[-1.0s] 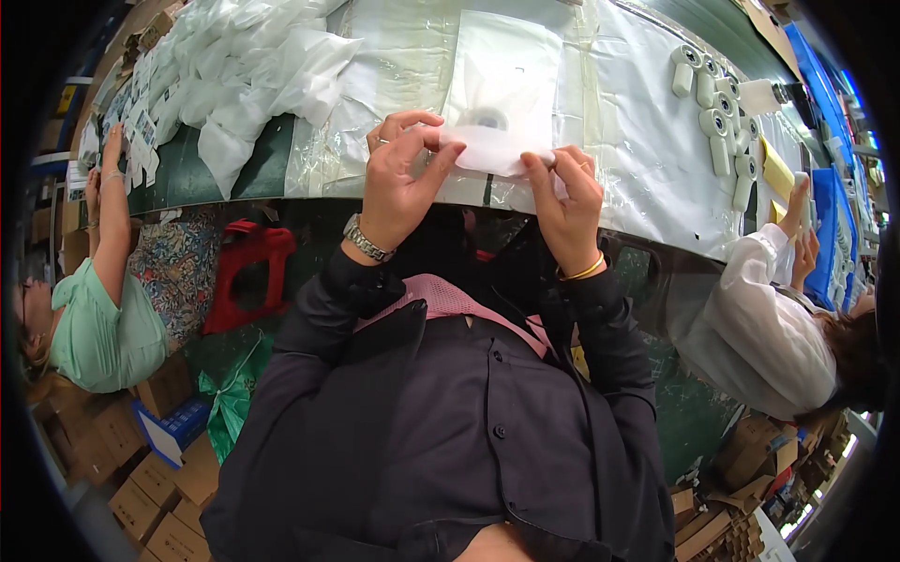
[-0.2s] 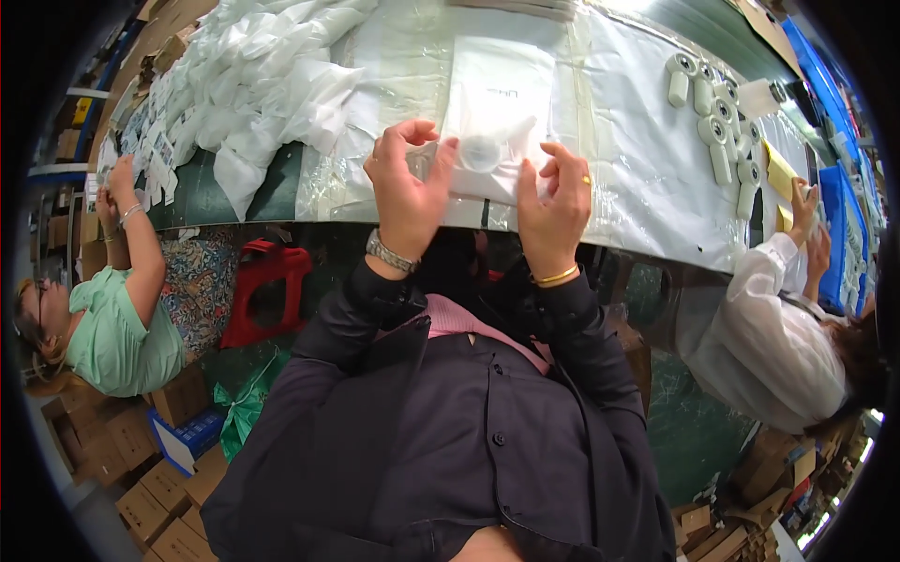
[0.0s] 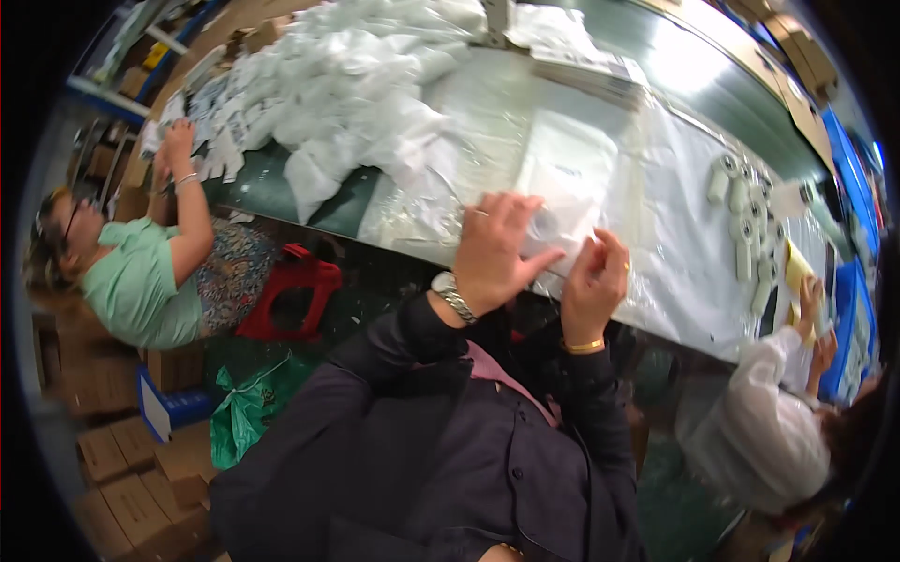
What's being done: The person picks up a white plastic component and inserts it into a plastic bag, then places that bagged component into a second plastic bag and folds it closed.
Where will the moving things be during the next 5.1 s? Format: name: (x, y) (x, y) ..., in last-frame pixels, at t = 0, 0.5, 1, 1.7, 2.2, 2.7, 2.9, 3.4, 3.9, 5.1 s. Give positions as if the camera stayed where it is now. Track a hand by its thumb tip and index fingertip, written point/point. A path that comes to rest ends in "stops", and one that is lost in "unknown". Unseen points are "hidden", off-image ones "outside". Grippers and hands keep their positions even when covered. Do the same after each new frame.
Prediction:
white component wrapped in a plastic bag: (551, 225) (458, 139) (274, 174) (255, 155) (255, 155) (255, 155) (255, 155) (255, 155) (255, 155) hidden
white plastic component with round head: hidden hidden hidden hidden hidden hidden hidden hidden (730, 180) (668, 262)
white plastic component with round head: hidden hidden hidden hidden hidden hidden hidden hidden (726, 167) (685, 215)
white plastic component with round head: hidden hidden hidden hidden hidden hidden hidden (711, 152) (701, 162) (690, 189)
left hand: (550, 243)/(538, 196) (450, 170)/(443, 159) (286, 169)/(261, 187) (464, 200)/(456, 199) (499, 222)/(489, 224) (490, 224)/(481, 225) (524, 222)/(513, 224) (522, 218)/(512, 217) (521, 218)/(511, 219) (516, 232)/(517, 219)
right hand: (584, 241)/(594, 230) (583, 238)/(590, 232) (583, 241)/(589, 236) (581, 252)/(588, 245) (662, 226)/(667, 223) (677, 175)/(692, 172) (726, 200)/(736, 188) (714, 173)/(732, 172) (714, 191)/(723, 182) (639, 273)/(667, 253)

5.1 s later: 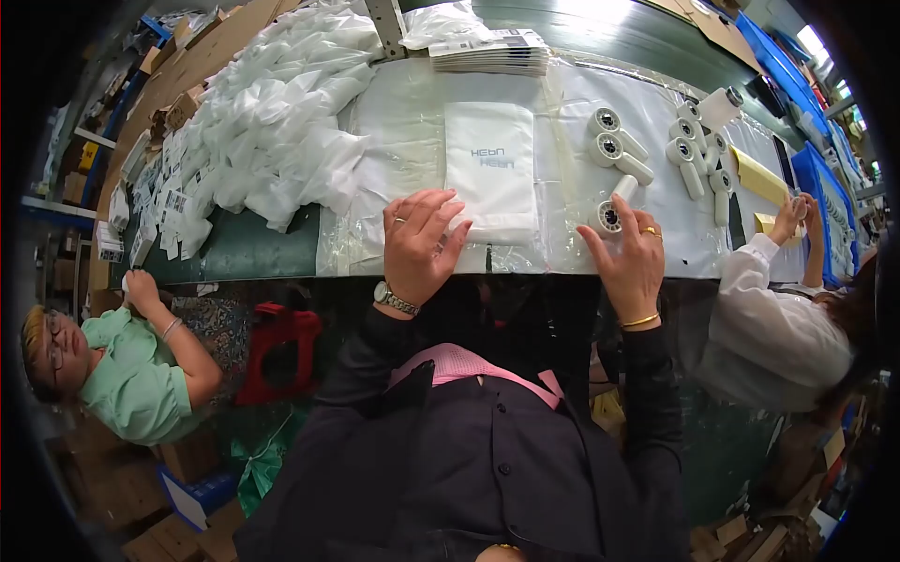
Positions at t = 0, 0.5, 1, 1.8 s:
white plastic component with round head: (616, 205) (557, 212) (512, 214) (504, 240)
left hand: (461, 222)/(457, 210) (474, 218)/(471, 203) (476, 210)/(468, 201) (474, 195)/(464, 195)
right hand: (592, 225)/(613, 197) (545, 238)/(565, 199) (503, 249)/(529, 209) (503, 275)/(524, 237)

